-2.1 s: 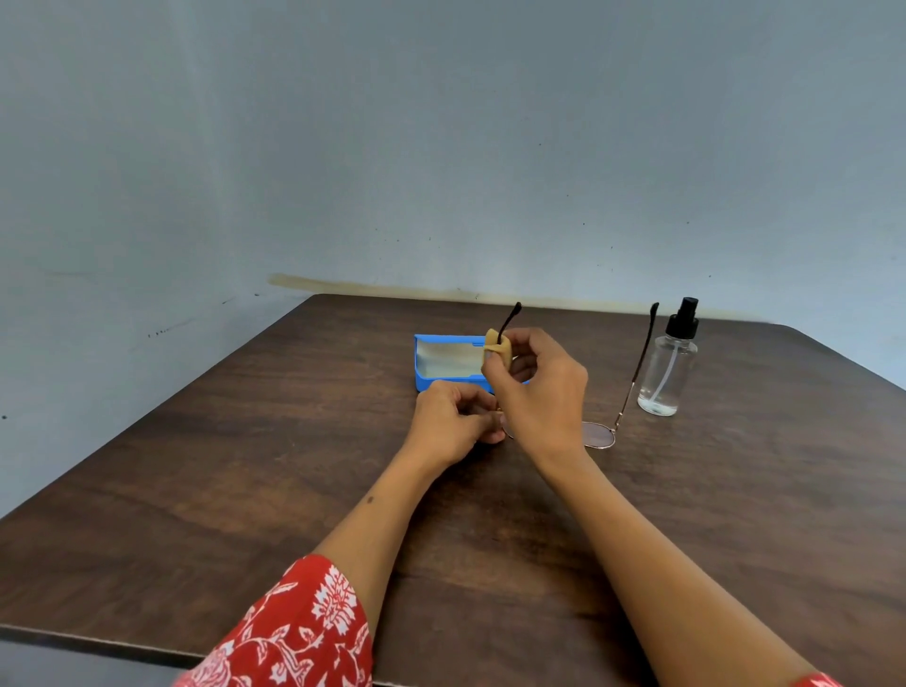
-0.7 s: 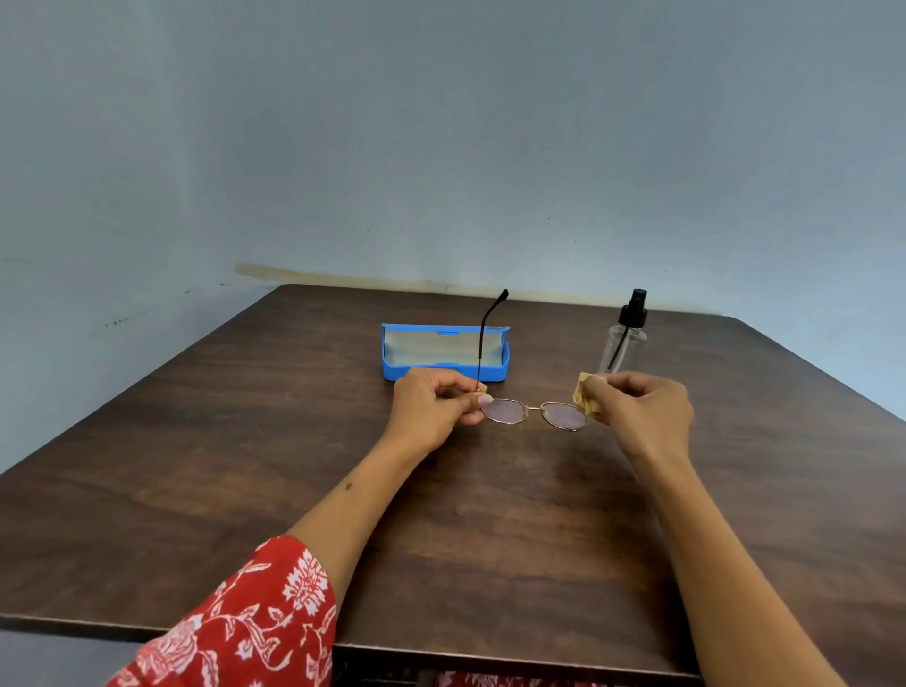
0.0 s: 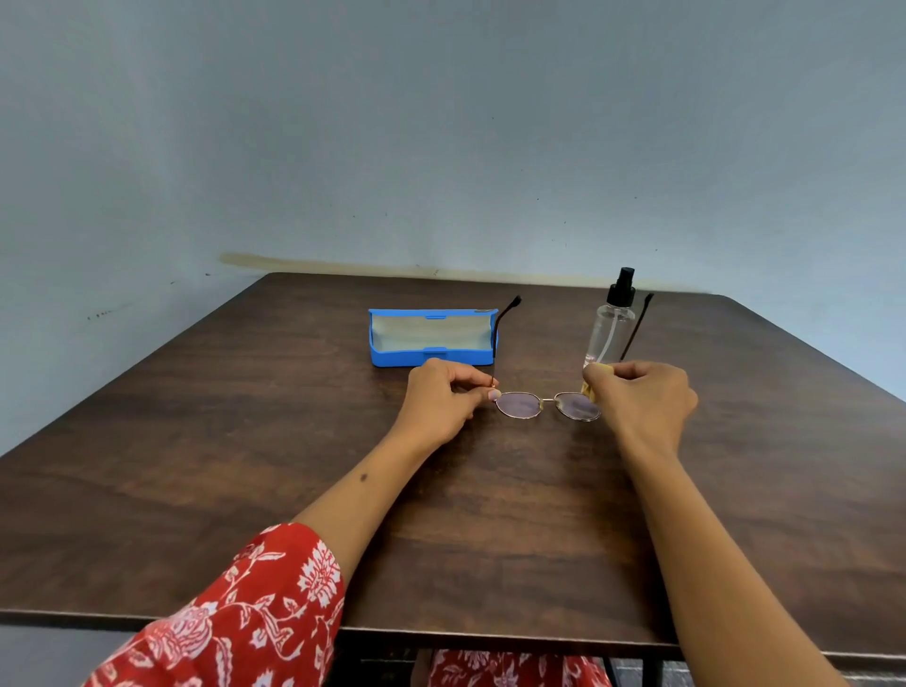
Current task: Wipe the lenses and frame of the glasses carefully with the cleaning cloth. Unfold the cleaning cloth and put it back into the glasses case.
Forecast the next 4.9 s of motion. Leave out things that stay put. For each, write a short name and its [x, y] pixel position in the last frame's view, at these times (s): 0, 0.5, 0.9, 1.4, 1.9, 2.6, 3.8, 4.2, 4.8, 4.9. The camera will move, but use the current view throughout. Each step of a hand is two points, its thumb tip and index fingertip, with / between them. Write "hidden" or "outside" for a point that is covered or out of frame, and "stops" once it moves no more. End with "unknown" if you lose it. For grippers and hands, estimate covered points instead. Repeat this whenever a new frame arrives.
yellow cleaning cloth: [587, 385] [586, 377] [617, 331] [393, 360] [400, 376] [404, 379] [397, 380] [396, 372] stops
left hand: [498, 391]/[496, 381] [496, 390]/[494, 380] [481, 399]/[475, 369] [389, 323]/[402, 321] [384, 363]/[392, 353] [391, 357]/[393, 349] [371, 364]/[376, 347] [372, 357]/[360, 344] [369, 366]/[381, 352] [372, 366]/[378, 349]
right hand: [603, 368]/[594, 382] [593, 365]/[591, 369] [613, 329]/[614, 322] [402, 352]/[393, 333] [393, 376]/[386, 354] [422, 354]/[428, 344] [428, 373]/[406, 366] [424, 377]/[411, 353] [430, 354]/[435, 323] [426, 358]/[433, 329]

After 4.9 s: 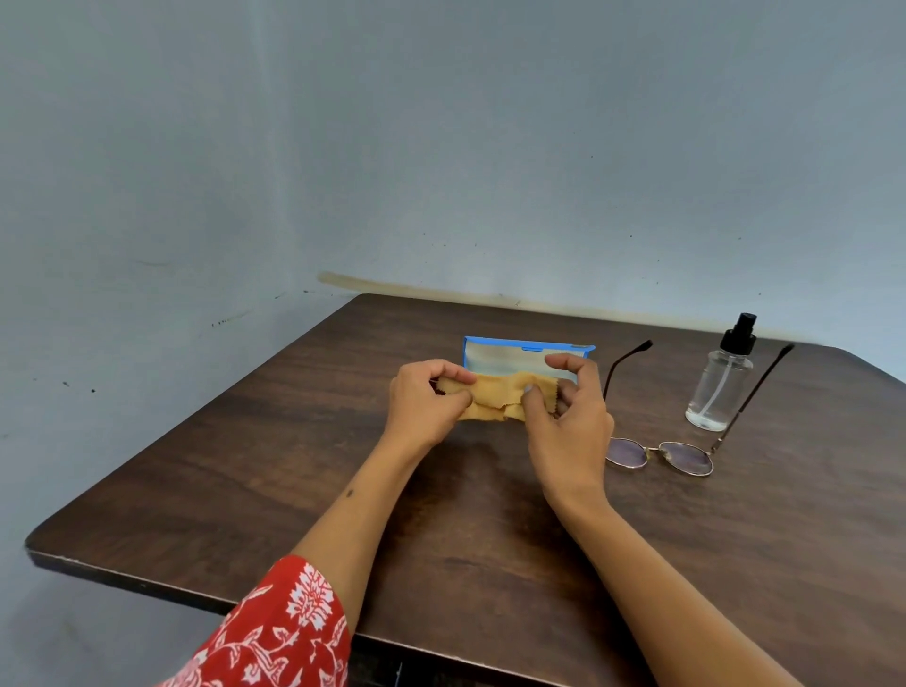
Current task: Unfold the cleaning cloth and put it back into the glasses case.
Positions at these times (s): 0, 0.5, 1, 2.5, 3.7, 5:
yellow cleaning cloth: [500, 397] [490, 391] [471, 388] [455, 364] [500, 358] [524, 363]
left hand: [472, 392]/[480, 377] [436, 376]/[459, 366] [433, 368]/[441, 361] [420, 362]/[419, 352] [456, 365]/[445, 351] [487, 359]/[482, 374]
right hand: [531, 390]/[542, 362] [526, 407]/[516, 377] [509, 406]/[495, 398] [479, 386]/[505, 384] [555, 369]/[555, 352] [558, 369]/[556, 380]

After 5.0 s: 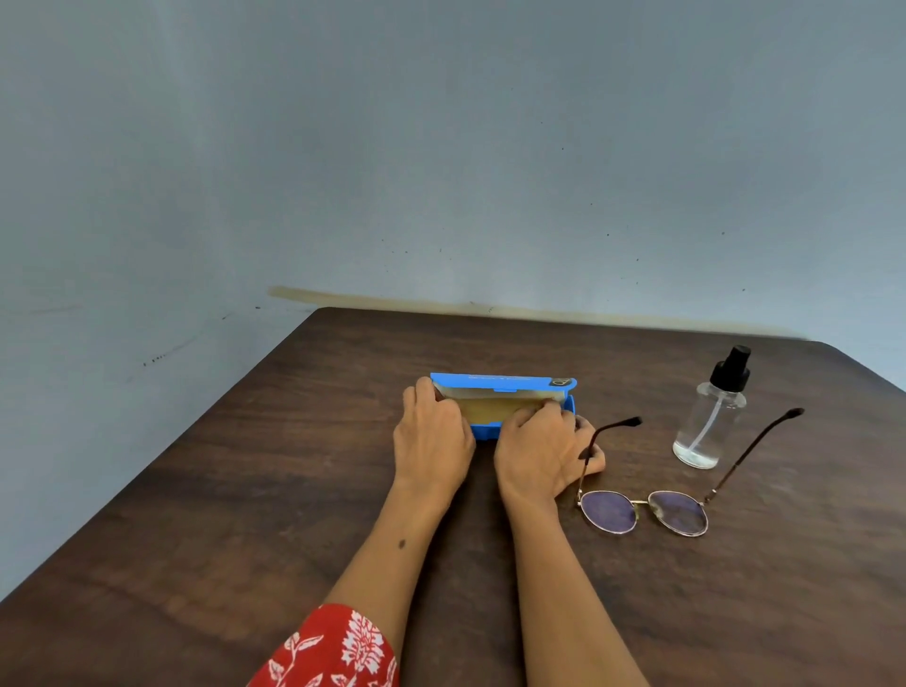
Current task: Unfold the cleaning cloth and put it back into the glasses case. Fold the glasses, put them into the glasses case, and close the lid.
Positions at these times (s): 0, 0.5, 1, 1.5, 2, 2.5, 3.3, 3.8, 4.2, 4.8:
gold wire-frame glasses: [641, 503] [641, 503] [641, 503] [641, 503] [641, 503] [641, 503] [566, 486] [565, 487] [564, 489] [548, 470]
left hand: [454, 404]/[451, 417] [465, 429]/[456, 432] [465, 426]/[455, 427] [452, 438]/[450, 436] [441, 465]/[437, 425] [590, 505]/[576, 467] [519, 467]/[535, 443] [511, 476]/[521, 442] [514, 473]/[515, 448] [487, 444]/[487, 444]
right hand: [534, 407]/[532, 416] [525, 414]/[529, 420] [520, 409]/[525, 418] [498, 429]/[536, 400] [494, 466]/[477, 440] [721, 500]/[747, 470] [644, 465]/[630, 454] [619, 469]/[604, 450] [620, 484]/[602, 467] [609, 480]/[605, 465]

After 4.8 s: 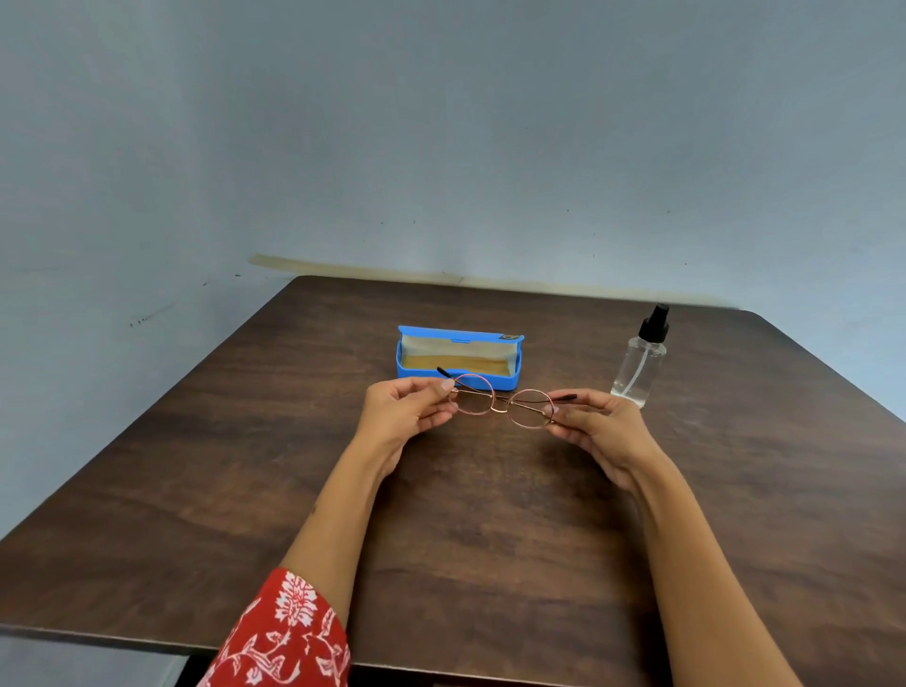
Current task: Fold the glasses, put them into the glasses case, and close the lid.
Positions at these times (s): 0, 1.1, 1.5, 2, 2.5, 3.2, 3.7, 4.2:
gold wire-frame glasses: [501, 405] [460, 354] [461, 359] [463, 366] [463, 366] hidden hidden hidden
blue glasses case: [459, 358] [459, 358] [459, 358] [459, 358] [469, 362] [498, 383] stops
left hand: [451, 384]/[451, 386] [416, 355]/[409, 344] [417, 353]/[412, 345] [393, 355]/[395, 342] [410, 320]/[420, 337] [461, 362]/[435, 345] [466, 374]/[441, 353] [464, 372]/[434, 347]
right hand: [552, 414]/[549, 401] [508, 356]/[508, 350] [509, 357]/[509, 352] [538, 342]/[545, 337] [514, 330]/[520, 336] [540, 376]/[559, 353] [534, 385]/[555, 357] [613, 358]/[697, 353]

